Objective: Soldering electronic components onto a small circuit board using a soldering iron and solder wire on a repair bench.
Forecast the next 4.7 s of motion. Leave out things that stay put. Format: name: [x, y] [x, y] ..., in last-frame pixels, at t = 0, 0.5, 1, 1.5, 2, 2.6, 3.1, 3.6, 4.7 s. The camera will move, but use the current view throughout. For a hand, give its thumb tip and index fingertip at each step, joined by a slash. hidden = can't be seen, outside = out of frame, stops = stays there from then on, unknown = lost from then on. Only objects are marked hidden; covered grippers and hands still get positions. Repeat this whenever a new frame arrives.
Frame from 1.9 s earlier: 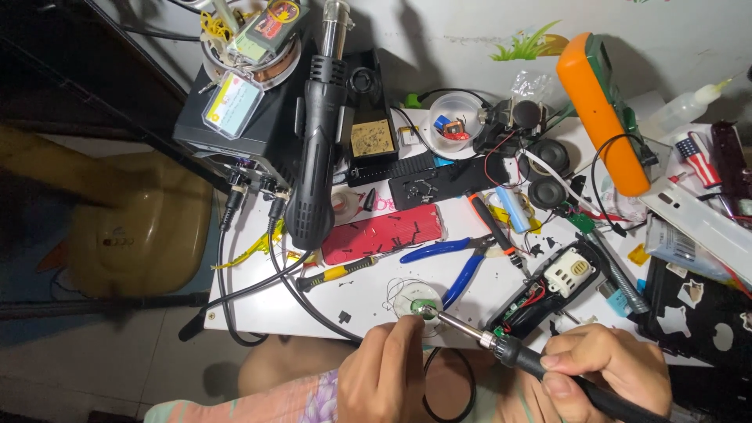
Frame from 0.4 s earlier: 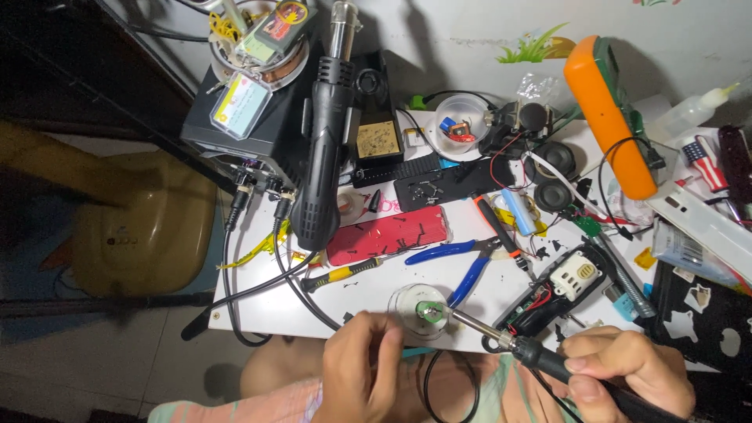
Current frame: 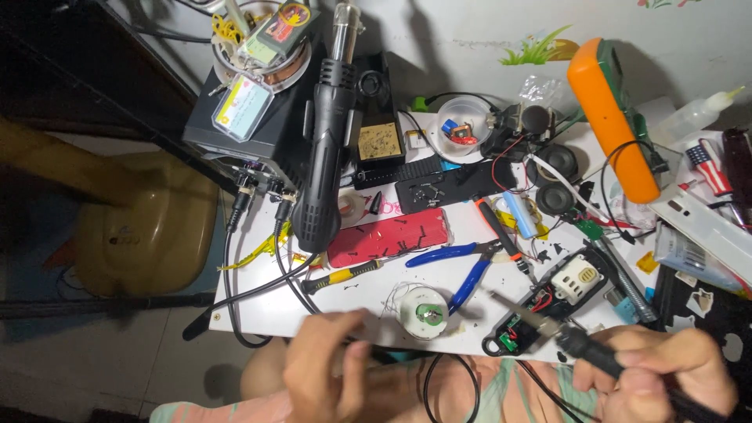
black-handled soldering iron: [593, 352] [669, 310] [677, 307] [689, 307] [629, 311] [567, 323] [489, 364] [531, 398] outside
blue-handled flush cutters: [468, 262] [468, 262] [459, 272] [458, 263] [382, 370] [396, 390] [409, 386] outside outside
left hand: [366, 346]/[364, 318] [458, 233]/[483, 218] [472, 273]/[465, 233] [479, 254]/[529, 221] [394, 365]/[393, 346] [391, 395]/[387, 368] [419, 389]/[414, 364] outside outside
right hand: [631, 361]/[602, 378] [720, 324]/[715, 328] [713, 317]/[714, 322] [739, 327]/[742, 325] [674, 340]/[664, 325] [597, 336]/[614, 325] [438, 407]/[480, 386] [464, 422]/[512, 399] outside

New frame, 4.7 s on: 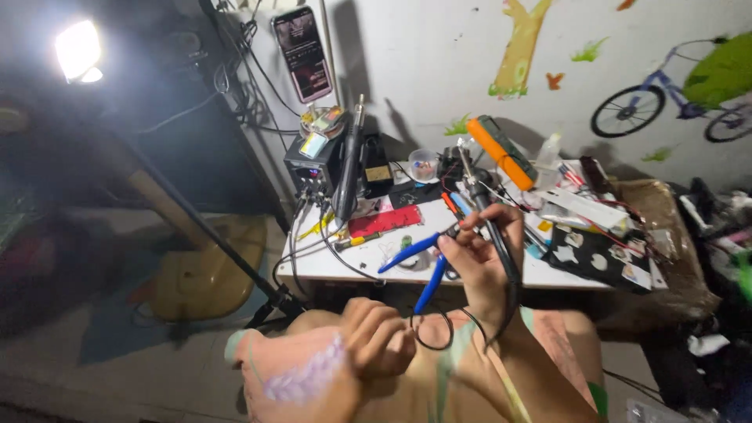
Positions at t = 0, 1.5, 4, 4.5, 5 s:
black-handled soldering iron: [489, 221] [515, 266] hidden hidden [479, 378]
blue-handled flush cutters: [428, 257] [366, 256] hidden [380, 313] [375, 300]
left hand: [387, 374]/[383, 314] [357, 252]/[355, 244] unknown
right hand: [446, 247]/[484, 215] [533, 256]/[508, 282] unknown

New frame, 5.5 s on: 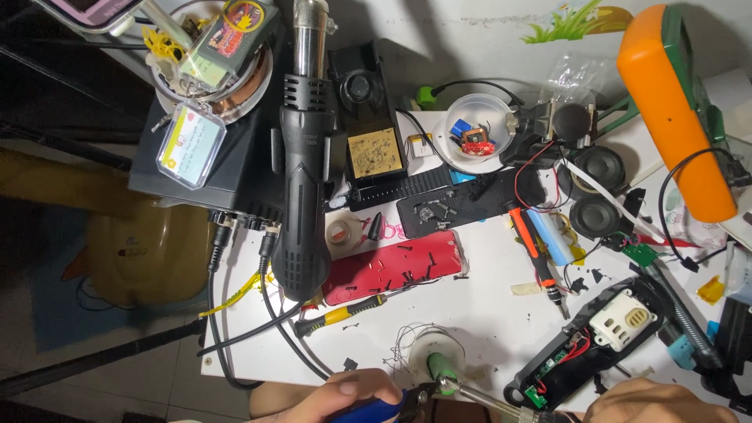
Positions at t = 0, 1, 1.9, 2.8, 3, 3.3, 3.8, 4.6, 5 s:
black-handled soldering iron: [523, 414] [541, 419] [545, 422] [605, 416] [605, 417] outside [614, 422] [611, 420] outside
left hand: [352, 380]/[394, 409] [364, 370]/[405, 398] [387, 415]/[359, 370] [387, 413]/[360, 403] [387, 412]/[361, 403] [388, 412]/[361, 403] [389, 409]/[357, 399] [392, 414]/[364, 401] outside/[364, 409]
right hand: [613, 416]/outside outside outside outside outside outside outside outside outside

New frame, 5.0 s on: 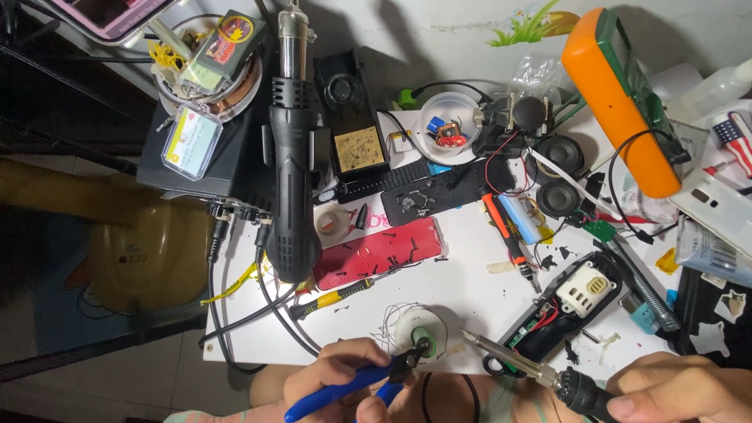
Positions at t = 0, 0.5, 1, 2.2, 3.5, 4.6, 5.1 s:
black-handled soldering iron: [585, 396] [571, 402] [536, 401] [527, 389] [526, 384] [668, 255] hidden
left hand: [374, 400]/[355, 389] [368, 400]/[347, 387] [374, 405]/[347, 386] [379, 387]/[352, 382] [377, 387]/[350, 385] [375, 387]/[345, 384] [379, 386]/[351, 373]
right hand: outside/[629, 398] outside/[616, 410] outside/[579, 420] [552, 420]/[572, 418] [555, 414]/[563, 403] [710, 263]/[698, 258] unknown

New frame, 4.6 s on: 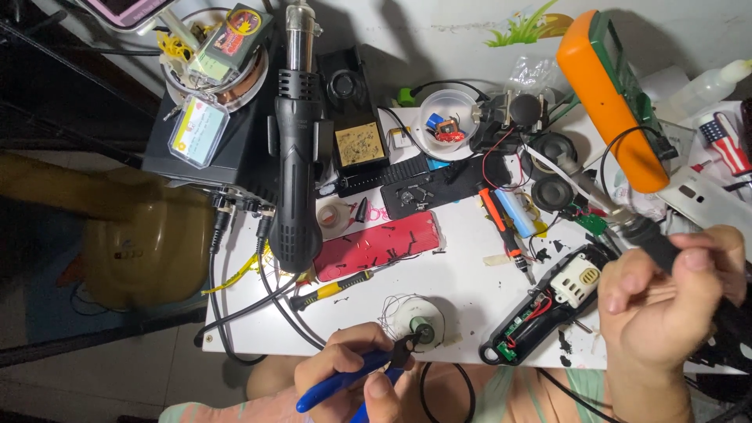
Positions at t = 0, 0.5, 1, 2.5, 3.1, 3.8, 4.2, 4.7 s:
black-handled soldering iron: [662, 247] hidden hidden outside outside [497, 353] [491, 342] [543, 354]
blue-handled flush cutters: [365, 370] [368, 372] [364, 377] [290, 359] [361, 390] [396, 367] [403, 365] [382, 297]
left hand: [381, 373]/[351, 371] [385, 372]/[357, 360] [385, 360]/[363, 347] [319, 355]/[296, 320] [371, 381]/[369, 370] [382, 370]/[411, 348] [390, 363]/[404, 341] [375, 291]/[384, 272]

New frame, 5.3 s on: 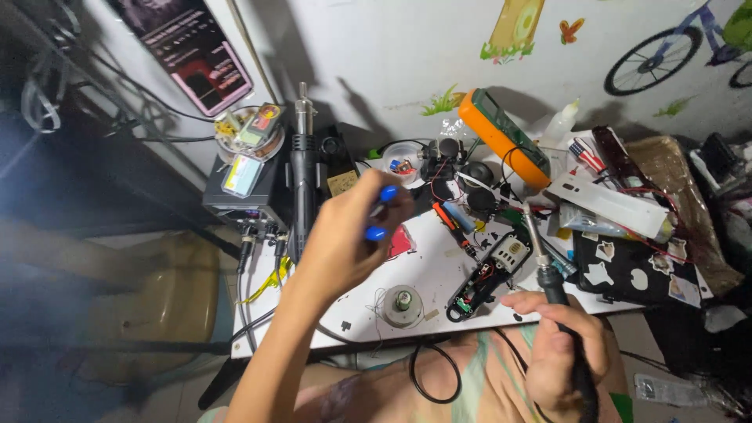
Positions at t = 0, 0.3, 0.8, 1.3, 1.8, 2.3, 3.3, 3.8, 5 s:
black-handled soldering iron: [557, 300] [552, 355] [362, 94] [347, 106] [336, 118] [326, 139] stops
blue-handled flush cutters: [381, 213] [230, 359] outside [85, 330] [169, 285] [213, 348] [251, 218] [254, 216] [201, 220]
left hand: [393, 228]/[400, 191] [311, 325]/[294, 321] outside [105, 295]/[89, 313] [165, 267]/[153, 265] [232, 329]/[221, 321] [255, 231]/[253, 231] [259, 229]/[258, 230] [229, 218]/[201, 209]
right hand: [562, 336]/[548, 312] [578, 402]/[586, 353] [331, 83]/[359, 112] [332, 110]/[341, 118] [340, 126]/[327, 122] [418, 233]/[395, 188] [445, 334]/[440, 311] [454, 341]/[447, 321] [450, 359]/[443, 347]

